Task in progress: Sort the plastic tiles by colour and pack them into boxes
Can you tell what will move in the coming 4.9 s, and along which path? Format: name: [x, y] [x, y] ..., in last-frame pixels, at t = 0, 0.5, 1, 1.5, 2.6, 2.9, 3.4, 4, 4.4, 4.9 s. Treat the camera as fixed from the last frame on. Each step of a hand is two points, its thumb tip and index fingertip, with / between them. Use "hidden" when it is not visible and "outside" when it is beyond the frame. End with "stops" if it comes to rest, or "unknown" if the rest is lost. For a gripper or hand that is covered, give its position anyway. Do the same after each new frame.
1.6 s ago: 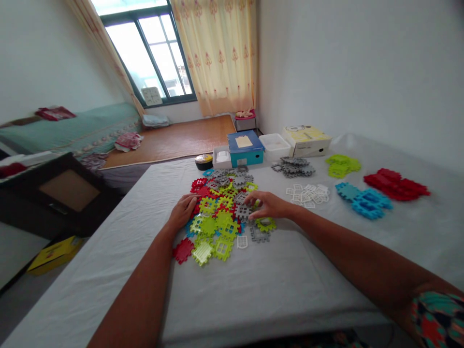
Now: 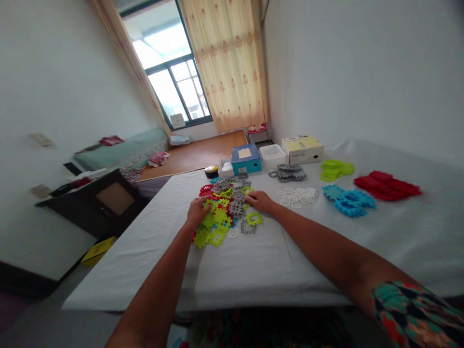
lime green open tile: [208, 205] [219, 197] [269, 179] [320, 164] hidden hidden hidden hidden hidden hidden
lime green perforated tile: hidden hidden hidden hidden [222, 217] [226, 204] [251, 194] [327, 164] hidden hidden
lime green toothed tile: hidden hidden hidden hidden hidden hidden [250, 203] [246, 202] [251, 203] [325, 163]
left hand: [210, 207]/[211, 199] [217, 193]/[216, 188] [229, 195]/[229, 191] [222, 195]/[221, 193] [221, 225]/[223, 210] [225, 206]/[221, 207] [250, 211]/[251, 203] [243, 203]/[245, 196] [250, 207]/[250, 197] [247, 206]/[251, 204]
right hand: [244, 198]/[245, 204] [235, 201]/[234, 188] [275, 177]/[273, 174] [323, 161]/[322, 159] [250, 216]/[244, 218] [252, 210]/[244, 200] [258, 206]/[252, 191] [323, 163]/[332, 156] [254, 208]/[249, 203] [325, 157]/[327, 154]

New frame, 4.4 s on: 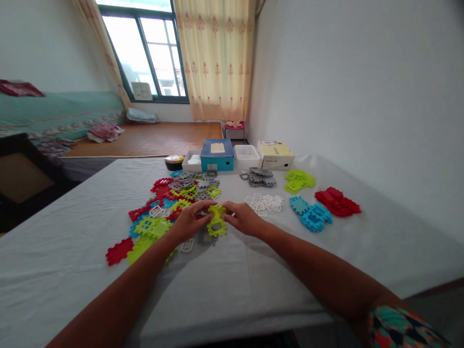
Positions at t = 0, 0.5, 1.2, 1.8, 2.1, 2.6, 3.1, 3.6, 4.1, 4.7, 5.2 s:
lime green toothed tile: [217, 212] [296, 175] hidden hidden hidden hidden hidden hidden hidden hidden hidden
left hand: [214, 217]/[217, 204] [211, 216]/[217, 213] [179, 202]/[185, 200] [180, 203]/[186, 200] [173, 202]/[179, 200] [180, 222]/[187, 206] [174, 204]/[179, 196] [183, 211]/[188, 206] [183, 219]/[189, 207] [187, 215]/[188, 209] [188, 216]/[188, 213]
right hand: [219, 219]/[214, 211] [298, 170]/[300, 167] [274, 182]/[272, 181] [284, 181]/[284, 178] [221, 217]/[218, 214] [219, 234]/[216, 216] [221, 225]/[216, 213] [224, 223]/[217, 216] [224, 223]/[216, 219] [224, 224]/[217, 222] [225, 225]/[216, 223]

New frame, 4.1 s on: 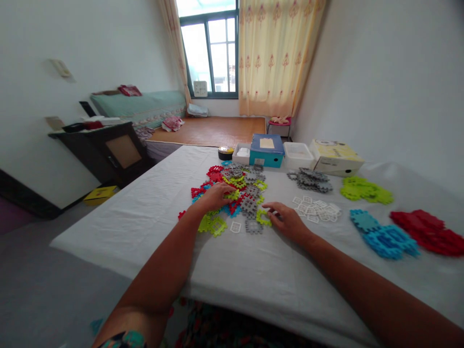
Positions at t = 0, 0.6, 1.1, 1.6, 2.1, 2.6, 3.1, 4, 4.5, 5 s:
lime green square frame tile: [234, 194] [236, 194] [235, 195] [235, 195] [252, 214] [287, 195] hidden hidden hidden hidden
lime green solid tile: hidden hidden hidden hidden hidden hidden hidden [214, 213] [240, 202] [319, 173]
left hand: [232, 201]/[237, 192] [235, 199]/[235, 194] [236, 200]/[236, 197] [239, 198]/[240, 193] [255, 208]/[258, 208] [252, 201]/[257, 200] [246, 194]/[250, 193] [209, 221]/[212, 210] [234, 205]/[235, 203] [245, 202]/[250, 201]
right hand: [270, 214]/[262, 208] [270, 216]/[262, 211] [270, 216]/[262, 213] [270, 217]/[261, 213] [263, 214]/[258, 202] [293, 191]/[294, 192] [376, 176]/[375, 173] [270, 215]/[262, 209] [270, 210]/[264, 202] [326, 175]/[324, 173]

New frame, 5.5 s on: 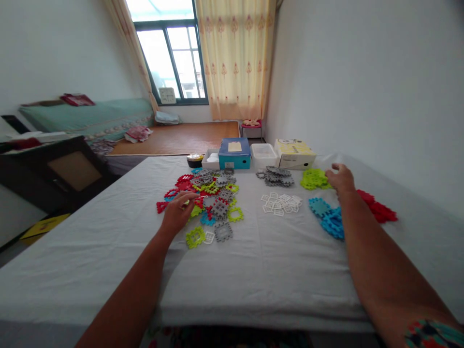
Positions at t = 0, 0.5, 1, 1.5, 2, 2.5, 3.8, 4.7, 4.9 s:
lime green solid tile: [195, 211] [195, 214] [200, 203] [242, 208] [322, 154] hidden hidden hidden hidden
lime green cut-out tile: hidden hidden hidden hidden [186, 224] [186, 224] [309, 167] hidden hidden
left hand: [195, 201]/[200, 198] [198, 217]/[201, 208] [194, 203]/[197, 198] [190, 204]/[194, 200] [185, 207]/[187, 197] [181, 204]/[189, 195] [204, 207]/[209, 203] [193, 219]/[197, 211] [190, 211]/[194, 205]
right hand: [325, 169]/[327, 163] [246, 215]/[238, 213] [243, 214]/[237, 211] [247, 206]/[246, 203] [329, 155]/[329, 154] [318, 163]/[318, 159] [312, 166]/[312, 165] [238, 224]/[232, 217] [241, 218]/[234, 214]

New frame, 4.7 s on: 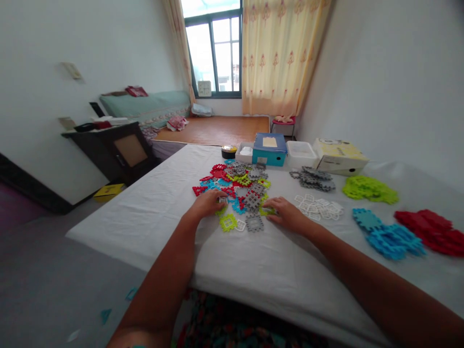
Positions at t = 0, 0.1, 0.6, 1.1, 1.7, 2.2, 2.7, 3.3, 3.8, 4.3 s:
lime green open tile: [221, 210] [221, 210] [220, 204] [252, 210] [349, 169] [346, 173] [342, 178] [342, 178] hidden hidden
lime green tile with round hole: [267, 210] [267, 210] [267, 210] [267, 210] [267, 210] [267, 210] [268, 207] [272, 206] [305, 178] hidden
lime green window tile: [228, 223] [228, 223] [228, 223] [228, 223] [228, 223] [228, 223] [228, 223] [229, 222] [227, 216] [229, 212]
left hand: [225, 204]/[229, 198] [223, 196]/[227, 192] [220, 211]/[228, 197] [251, 218]/[262, 200] [246, 205]/[254, 203] [235, 196]/[240, 193] [231, 199]/[235, 193] [230, 229]/[238, 211] [229, 229]/[239, 209] [229, 220]/[242, 208]
right hand: [268, 217]/[262, 210] [272, 212]/[265, 207] [272, 212]/[264, 210] [261, 211]/[259, 203] [352, 173]/[352, 172] [335, 172]/[332, 170] [267, 215]/[262, 204] [278, 203]/[273, 198] [313, 177]/[313, 177] [383, 170]/[384, 167]

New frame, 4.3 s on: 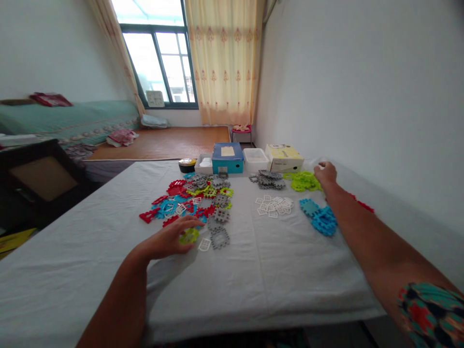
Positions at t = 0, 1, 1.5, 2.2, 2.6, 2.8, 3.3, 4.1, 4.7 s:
lime green window tile: [189, 236] [268, 181] hidden hidden hidden hidden hidden hidden hidden
grey perforated tile: hidden hidden [220, 216] [220, 216] [223, 217] [226, 215] [237, 200] hidden hidden
grey solid tile: hidden hidden hidden hidden hidden hidden [215, 227] [215, 227] [238, 198]
left hand: [192, 244]/[205, 226] [214, 225]/[222, 218] [211, 224]/[219, 220] [211, 211]/[215, 205] [222, 225]/[224, 215] [222, 221]/[226, 221] [221, 222]/[227, 214] [205, 208]/[211, 205] [204, 209]/[211, 206]
right hand: [314, 167]/[314, 164] [271, 178]/[268, 177] [307, 163]/[306, 160] [243, 208]/[237, 204] [230, 221]/[226, 212] [229, 222]/[225, 216] [241, 208]/[238, 198] [224, 211]/[222, 208] [236, 204]/[234, 193]

